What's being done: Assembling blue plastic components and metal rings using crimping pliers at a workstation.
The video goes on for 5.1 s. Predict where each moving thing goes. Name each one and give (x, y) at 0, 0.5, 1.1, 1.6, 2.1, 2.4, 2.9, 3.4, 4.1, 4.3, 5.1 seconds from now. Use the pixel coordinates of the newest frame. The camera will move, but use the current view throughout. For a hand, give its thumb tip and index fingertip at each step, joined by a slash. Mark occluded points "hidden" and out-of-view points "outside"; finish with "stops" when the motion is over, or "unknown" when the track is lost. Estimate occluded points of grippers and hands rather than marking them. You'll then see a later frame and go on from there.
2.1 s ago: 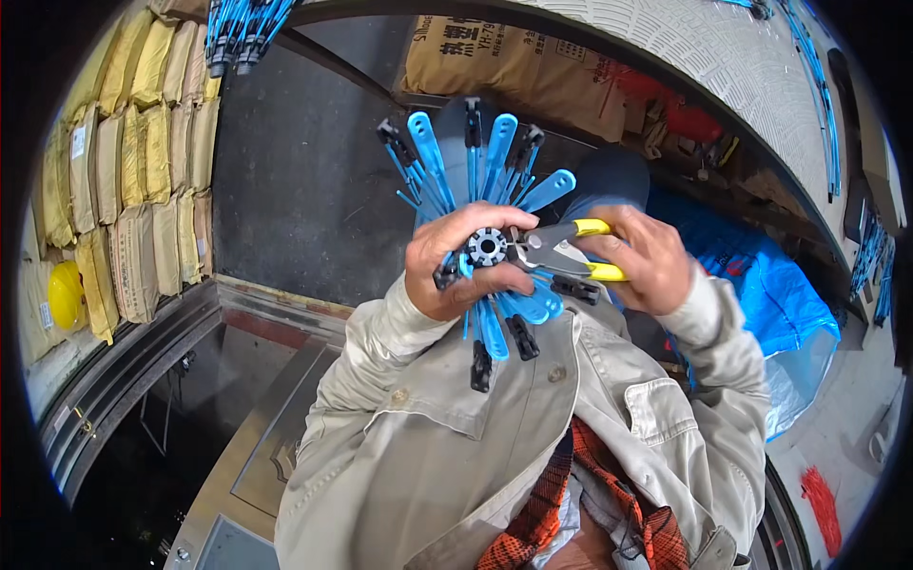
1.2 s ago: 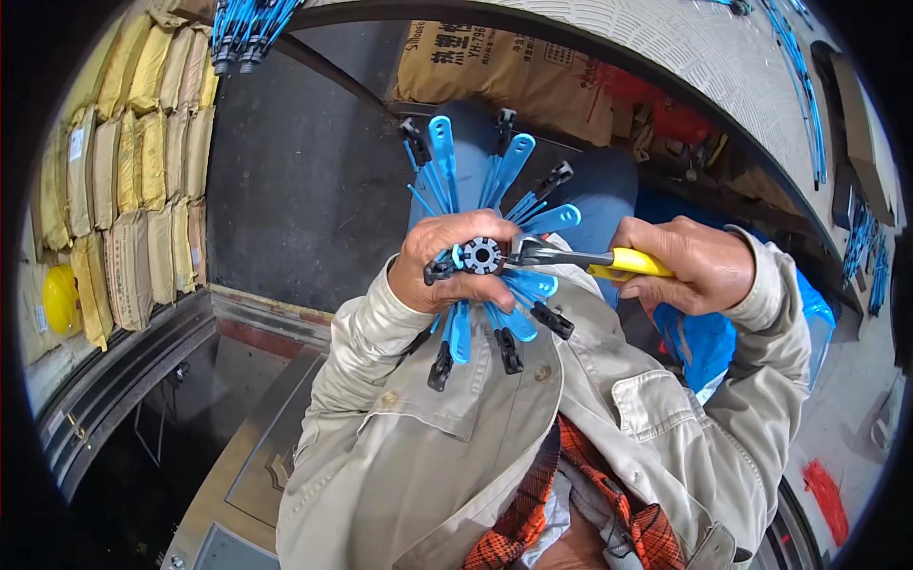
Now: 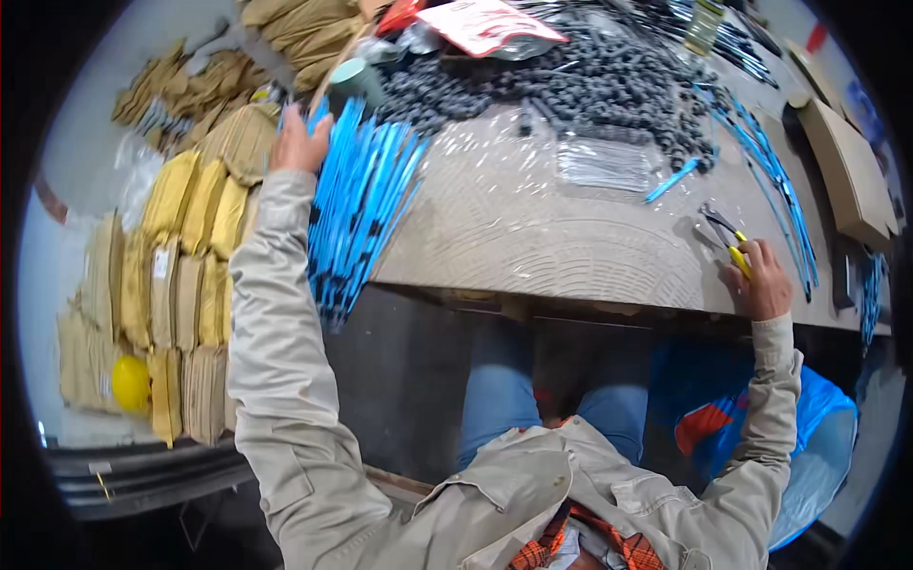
blue umbrella frame with black hub: (325, 207) (299, 185) hidden hidden hidden hidden hidden hidden hidden hidden hidden
bundle of blue umbrella ribs: hidden hidden hidden hidden (595, 362) (590, 361) (594, 366) (561, 357) (602, 323) (586, 316) (621, 331)
blue umbrella rib: hidden (786, 231) (773, 217) (691, 325) hidden hidden hidden hidden hidden hidden hidden
blue umbrella rib: hidden hidden hidden (807, 263) (807, 263) (770, 185) (784, 322) (748, 369) hidden hidden hidden
blue umbrella rib: hidden hidden (756, 165) (756, 165) (756, 165) (756, 165) (756, 165) (756, 165) (756, 165) (750, 153) (765, 357)
left hand: (331, 115)/(305, 111) (304, 108)/(295, 89) (502, 372)/(512, 349) (645, 334)/(641, 285) (604, 305)/(602, 294) (588, 311)/(585, 295) (597, 318)/(607, 306) (563, 326)/(579, 299) (588, 279)/(593, 263) (573, 268)/(575, 254) (613, 281)/(642, 287)
right hand: (731, 265)/(748, 248) (764, 245)/(771, 235) (777, 251)/(785, 237) (736, 330)/(738, 322) (668, 299)/(670, 287) (765, 210)/(770, 207) (770, 319)/(765, 309) (696, 366)/(692, 359) (711, 223)/(711, 223) (748, 151)/(759, 159) (760, 361)/(770, 353)

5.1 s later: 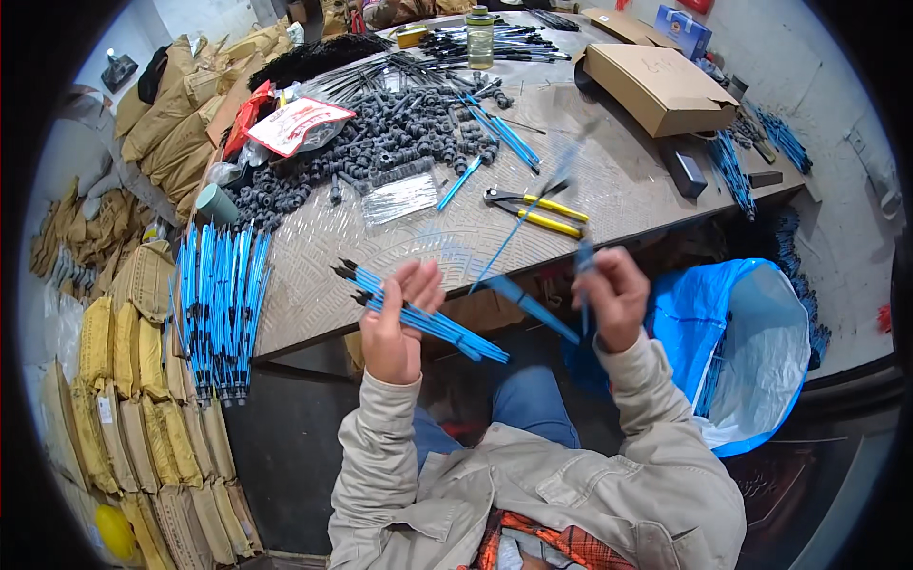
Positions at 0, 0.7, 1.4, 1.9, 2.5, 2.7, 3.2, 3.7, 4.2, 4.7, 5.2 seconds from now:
bundle of blue umbrella ribs: (424, 316) (384, 325) (463, 316) (465, 353) (537, 354) (543, 351) (623, 355) (576, 343) (554, 342) (595, 353) (614, 355)
blue umbrella rib: (506, 135) (499, 120) (513, 299) hidden hidden hidden hidden hidden hidden hidden hidden
blue umbrella rib: hidden hidden hidden hidden hidden hidden (683, 317) (597, 344) hidden hidden hidden
blue umbrella rib: hidden hidden hidden hidden hidden hidden hidden hidden hidden (730, 366) (642, 359)
left hand: (394, 282)/(425, 276) (326, 299)/(343, 286) (438, 281)/(456, 264) (404, 303)/(399, 282) (495, 297)/(523, 293) (509, 297)/(534, 301) (638, 338)/(635, 306) (591, 325)/(589, 309) (526, 288)/(537, 267) (581, 319)/(593, 299) (627, 343)/(632, 318)
right hand: (583, 277)/(587, 265) (514, 131)/(525, 132) (549, 336)/(552, 331) (632, 323)/(636, 320) (674, 332)/(676, 339) (688, 333)/(685, 341) (675, 382)/(688, 365) (600, 386)/(608, 368) (736, 325)/(730, 324) (743, 361)/(745, 366) (639, 376)/(655, 385)

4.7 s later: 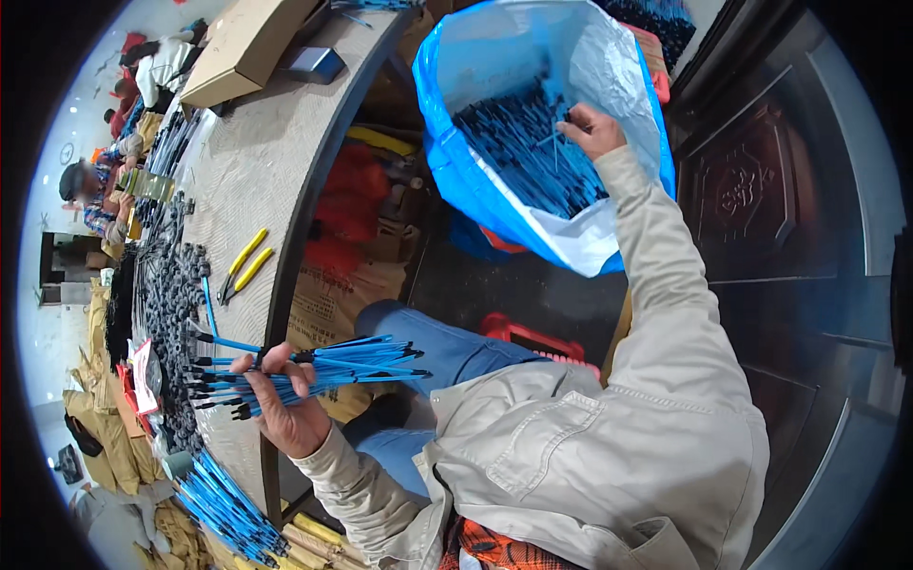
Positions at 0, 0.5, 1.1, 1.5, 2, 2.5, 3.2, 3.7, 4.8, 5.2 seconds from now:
bundle of blue umbrella ribs: (307, 370) (305, 367) (315, 390) (326, 376) (316, 384) (275, 480) (269, 464) (263, 477) (304, 460) (314, 449)
blue umbrella rib: (553, 138) (354, 318) hidden hidden hidden hidden hidden hidden hidden hidden
blue umbrella rib: hidden hidden hidden (551, 139) (442, 165) hidden hidden hidden hidden hidden
left hand: (254, 381)/(246, 359) (290, 357)/(288, 322) (243, 409)/(235, 381) (252, 399)/(235, 369) (276, 389)/(269, 367) (264, 467)/(252, 465) (268, 447)/(256, 450) (263, 464)/(246, 462) (327, 447)/(315, 435) (347, 439)/(341, 430)
right hand: (561, 119)/(571, 120) (375, 329)/(390, 324) (427, 134)/(426, 142) (539, 167)/(545, 165) (482, 221)/(482, 210) (359, 435)/(342, 434) (314, 428)/(302, 426) (297, 440)/(294, 440) (301, 465)/(291, 462) (307, 469)/(298, 465)

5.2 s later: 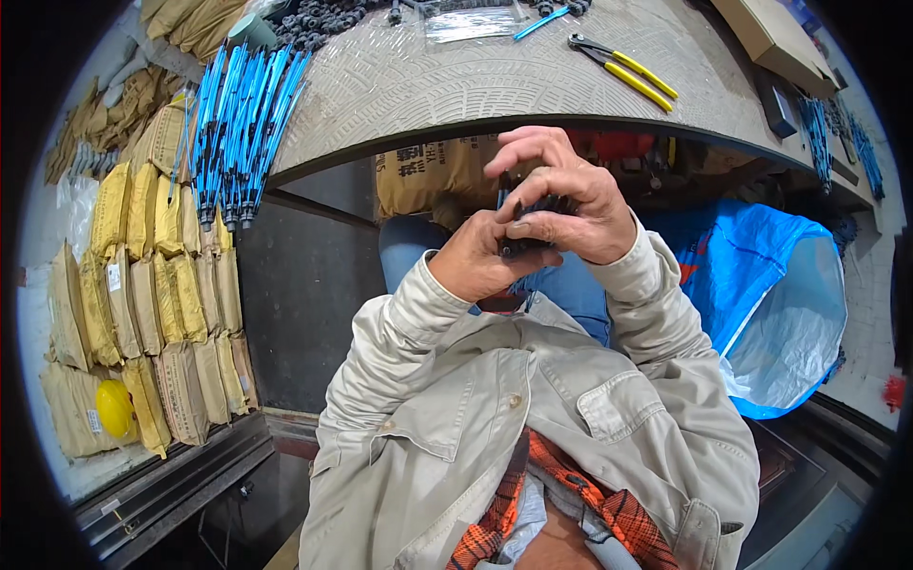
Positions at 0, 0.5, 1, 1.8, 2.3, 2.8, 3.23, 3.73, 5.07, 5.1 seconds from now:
bundle of blue umbrella ribs: (525, 228) (519, 223) (402, 179) (446, 133) (433, 110) (433, 108) (431, 102) (432, 107) (433, 114) (432, 115)
thin metal wire: hidden hidden hidden hidden (457, 9) (464, 77) (447, 80) (446, 81) (437, 86) (436, 85)
left hand: (545, 260)/(553, 249) (558, 272)/(562, 237) (471, 210)/(492, 160) (481, 166)/(488, 144) (454, 122)/(465, 108) (454, 123)/(463, 105) (454, 124)/(461, 109) (456, 130)/(463, 116) (456, 136)/(455, 128) (457, 137)/(456, 128)
right hand: (511, 234)/(517, 222) (571, 173)/(502, 167) (521, 231)/(436, 258) outside/(471, 3) (459, 2)/(463, 2) (492, 89)/(473, 79) (477, 89)/(460, 77) (476, 86)/(466, 71) (468, 92)/(457, 75) (468, 92)/(457, 75)

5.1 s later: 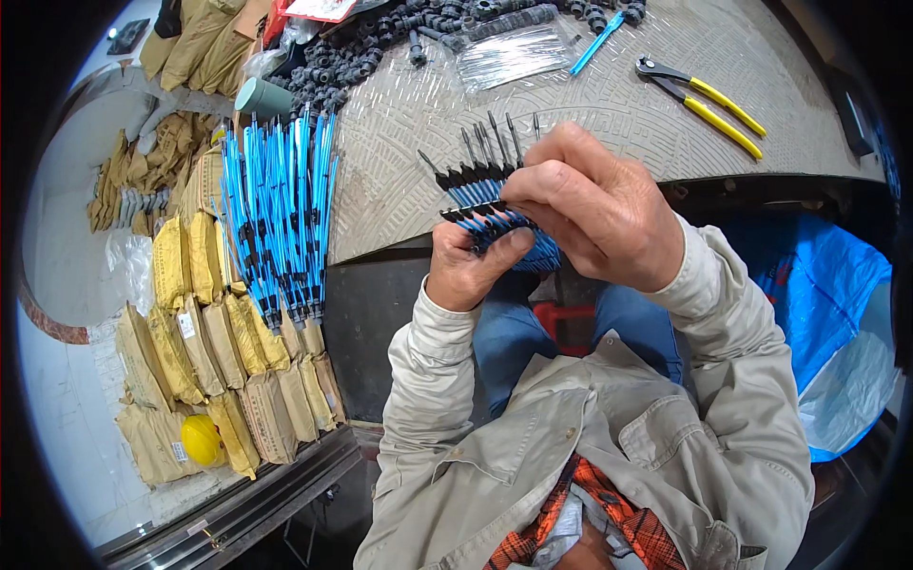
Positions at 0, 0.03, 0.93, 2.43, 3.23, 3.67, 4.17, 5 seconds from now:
thin metal wire: (492, 204) (491, 203) (494, 189) (466, 201) (469, 202) (472, 201) (501, 204) (482, 208)
thin metal wire: hidden hidden (486, 29) (523, 138) (504, 149) (505, 150) (484, 166) (473, 172)
left hand: (524, 239)/(521, 224) (525, 239)/(522, 224) (543, 228)/(546, 209) (535, 233)/(538, 217) (537, 234)/(538, 218) (541, 235)/(541, 216) (538, 241)/(540, 213) (538, 247)/(538, 212)
right hand: (533, 203)/(516, 189) (532, 204)/(515, 189) (506, 38)/(508, 32) (572, 133)/(542, 137) (555, 147)/(533, 143) (550, 155)/(526, 145) (502, 181)/(493, 164) (493, 174)/(494, 169)

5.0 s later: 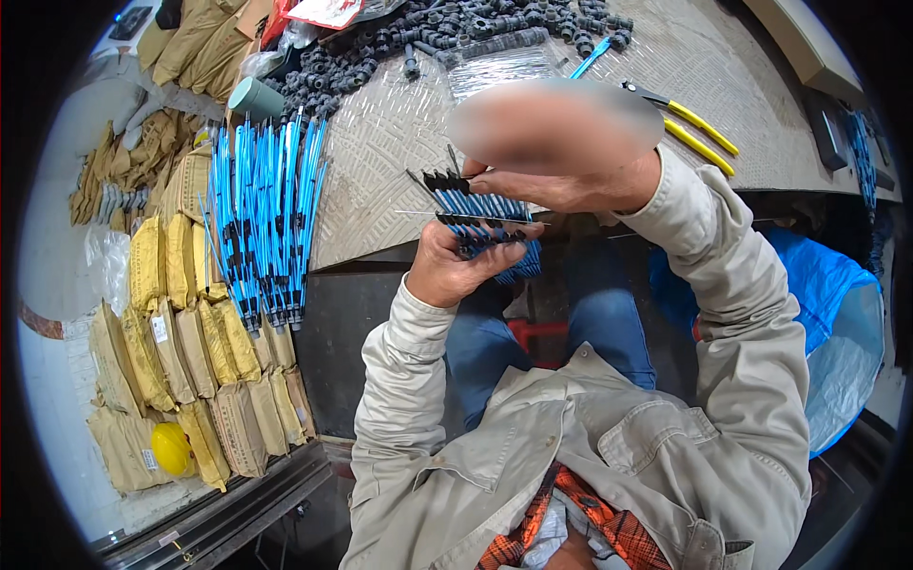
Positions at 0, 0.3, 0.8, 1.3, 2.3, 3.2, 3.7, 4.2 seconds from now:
bundle of blue umbrella ribs: (482, 217) (482, 218) (485, 216) (484, 224) (487, 227) (479, 243) (487, 221) (496, 245)
thin metal wire: (471, 217) (467, 218) (468, 216) (470, 218) (492, 224) (472, 250) (489, 244) (507, 283)
thin metal wire: (468, 180) (461, 179) (465, 175) (462, 183) (444, 185) (442, 202) (474, 192) (516, 228)
left hand: (522, 255)/(524, 222) (519, 256)/(520, 213) (519, 253)/(521, 219) (522, 258)/(521, 217) (525, 260)/(530, 235) (515, 272)/(524, 247) (523, 274)/(535, 244) (522, 289)/(538, 262)
right hand: (487, 183)/(488, 177) (482, 181)/(484, 179) (489, 174)/(491, 175) (474, 182)/(481, 170) (455, 197)/(457, 176) (448, 199)/(443, 184) (489, 176)/(474, 178) (497, 237)/(455, 202)

